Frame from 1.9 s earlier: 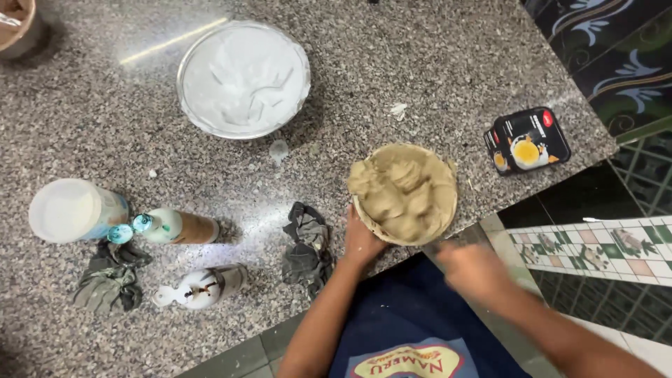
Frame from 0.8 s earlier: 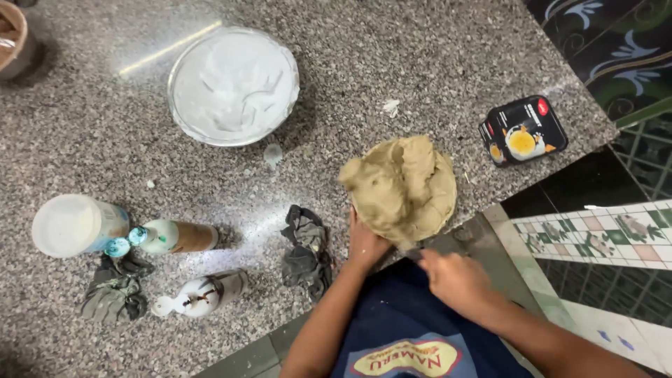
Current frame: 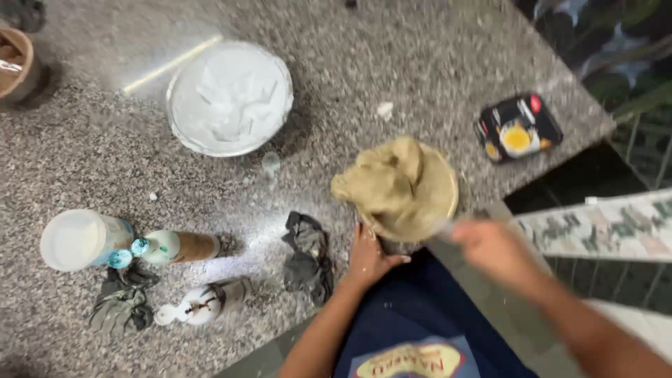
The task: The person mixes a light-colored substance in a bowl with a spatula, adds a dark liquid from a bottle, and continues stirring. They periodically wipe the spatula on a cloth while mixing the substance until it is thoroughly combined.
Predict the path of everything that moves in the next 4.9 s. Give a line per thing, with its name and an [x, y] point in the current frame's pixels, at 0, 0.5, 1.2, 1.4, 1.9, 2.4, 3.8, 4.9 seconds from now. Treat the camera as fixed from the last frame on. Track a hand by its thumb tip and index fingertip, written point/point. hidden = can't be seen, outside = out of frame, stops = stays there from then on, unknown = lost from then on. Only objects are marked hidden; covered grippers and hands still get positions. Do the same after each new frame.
long spatula with black handle: [441, 226] [472, 206] [442, 249] [456, 237] [453, 212] [448, 224] [393, 223] [389, 233]
bowl of tan cream: [404, 191] [422, 177] stops
left hand: [407, 262]/[381, 215] [404, 252]/[379, 213] [405, 260]/[383, 217] [403, 260]/[383, 218] [377, 235]/[378, 225] [380, 213]/[414, 215] [319, 251]/[308, 236] [319, 249]/[309, 236]
right hand: [456, 237]/[456, 238] [490, 225]/[490, 224] [469, 265]/[468, 272] [478, 257]/[472, 264] [473, 249]/[468, 224] [459, 259]/[459, 235] [407, 257]/[403, 231] [411, 262]/[405, 240]

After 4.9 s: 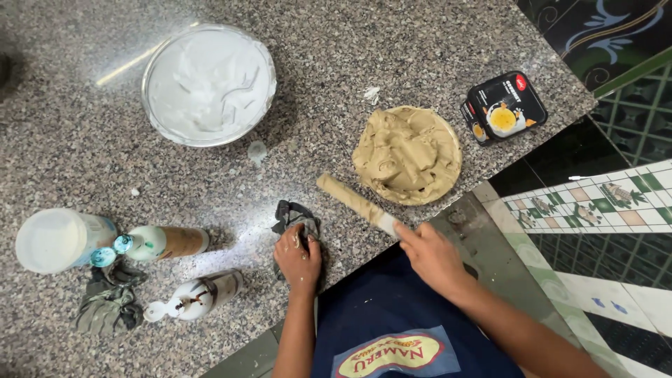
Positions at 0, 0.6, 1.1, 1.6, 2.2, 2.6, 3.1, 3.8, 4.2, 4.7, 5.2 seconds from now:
long spatula with black handle: [380, 218] [441, 194] [487, 159] [455, 181] [457, 188] [462, 220] [471, 205] [409, 240] [400, 252] [452, 183] [482, 189]
bowl of tan cream: [408, 155] [408, 155] [408, 155] [407, 154] [416, 153] [416, 153] [427, 153] [382, 160] [364, 164] stops
dark gray cloth: [297, 238] [300, 237] [297, 238] [297, 238] [297, 238] [297, 238] [297, 238] [297, 238] [297, 238] [296, 241] [282, 242]
left hand: [310, 237]/[299, 224] [313, 236]/[302, 223] [392, 210]/[367, 182] [411, 207]/[380, 179] [415, 212]/[378, 182] [413, 206]/[388, 183] [343, 132]/[358, 140] [294, 152]/[332, 164] [272, 220]/[270, 217] [316, 240]/[294, 225] [296, 198]/[313, 193]
right hand: [403, 247]/[396, 225] [455, 211]/[449, 217] [521, 184]/[509, 161] [477, 197]/[472, 181] [472, 211]/[472, 189] [480, 258]/[475, 235] [482, 225]/[476, 244] [427, 253]/[433, 258] [419, 260]/[425, 262] [461, 213]/[460, 190] [506, 214]/[502, 196]

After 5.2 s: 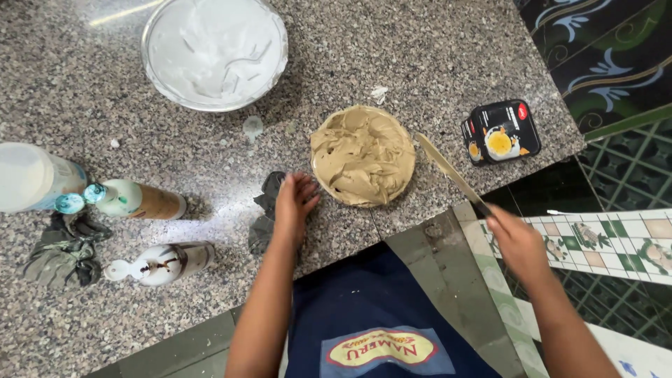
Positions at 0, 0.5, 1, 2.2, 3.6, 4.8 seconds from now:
long spatula with black handle: [471, 195] [408, 217] [400, 217] [430, 176] [433, 210] [443, 208]
bowl of tan cream: [363, 155] [367, 151] [358, 152] [354, 151] [362, 179] [362, 179]
left hand: [287, 174]/[303, 173] [293, 168]/[333, 170] [314, 199]/[345, 205] [298, 116]/[313, 126] [312, 216]/[312, 208] [276, 231]/[269, 233]
right hand: [489, 222]/[489, 205] [421, 238]/[415, 230] [416, 233]/[408, 234] [451, 203]/[453, 187] [451, 234]/[437, 218] [450, 235]/[442, 225]

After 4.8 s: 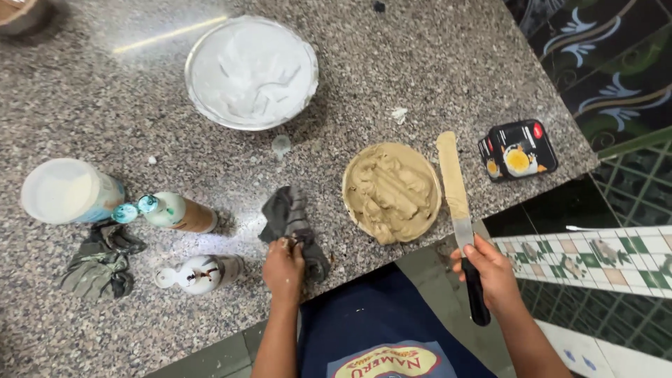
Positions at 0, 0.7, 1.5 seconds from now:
long spatula with black handle: [461, 223] [417, 230] [411, 277]
dark gray cloth: [291, 231] [273, 249] [288, 272]
left hand: [299, 244]/[292, 246] [295, 281]/[275, 269] outside
right hand: [468, 248]/[459, 239] [447, 256]/[437, 238] [432, 297]/[424, 273]

